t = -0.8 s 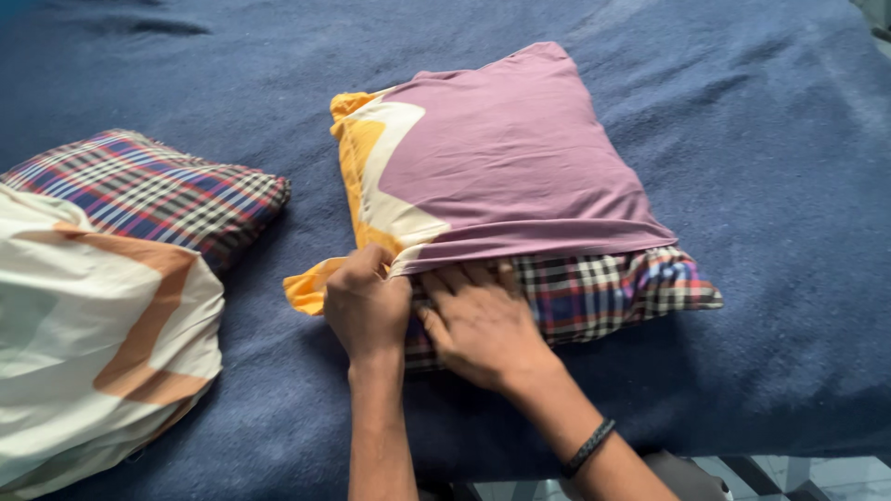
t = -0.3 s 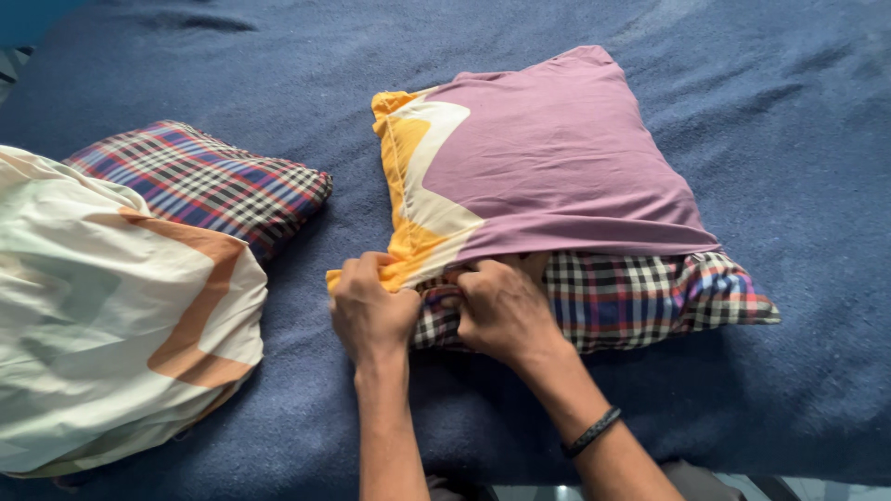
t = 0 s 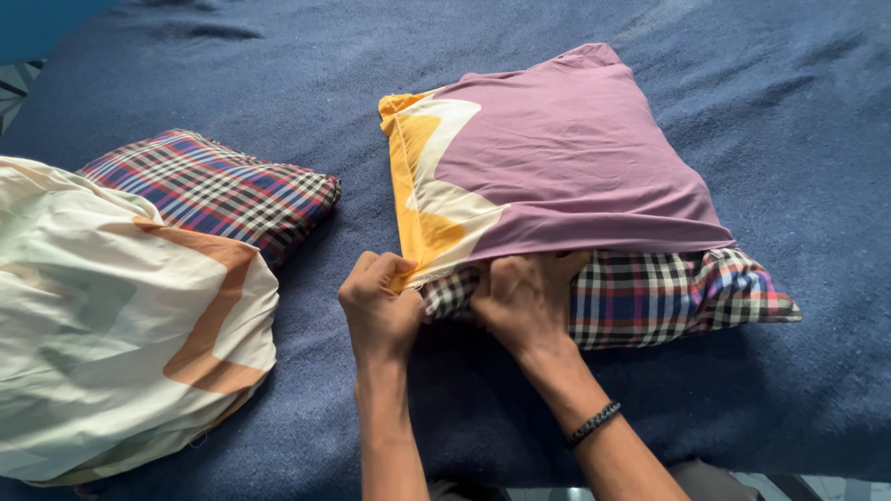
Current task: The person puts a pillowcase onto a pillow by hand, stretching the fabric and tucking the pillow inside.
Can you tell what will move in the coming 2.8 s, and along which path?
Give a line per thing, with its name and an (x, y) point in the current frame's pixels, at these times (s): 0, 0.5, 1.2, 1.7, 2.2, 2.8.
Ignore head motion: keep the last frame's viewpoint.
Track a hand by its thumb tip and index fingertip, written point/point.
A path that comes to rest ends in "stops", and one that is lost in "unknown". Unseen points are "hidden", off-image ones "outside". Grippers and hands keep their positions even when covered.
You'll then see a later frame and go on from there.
purple pillowcase with yellow and white zigzag: (547, 167) (531, 158) (539, 161) (543, 157) (533, 167) (539, 167)
plaid pillow: (592, 267) (588, 249) (598, 262) (571, 255) (540, 272) (552, 271)
left hand: (409, 283)/(409, 261) (424, 278)/(429, 258) (414, 265)/(411, 237) (470, 252)/(467, 249) (649, 307)/(650, 240) (717, 321)/(682, 254)
right hand: (480, 269)/(497, 274) (466, 215)/(498, 174) (485, 249)/(500, 230) (672, 231)/(683, 255) (706, 243)/(692, 215) (688, 236)/(674, 228)

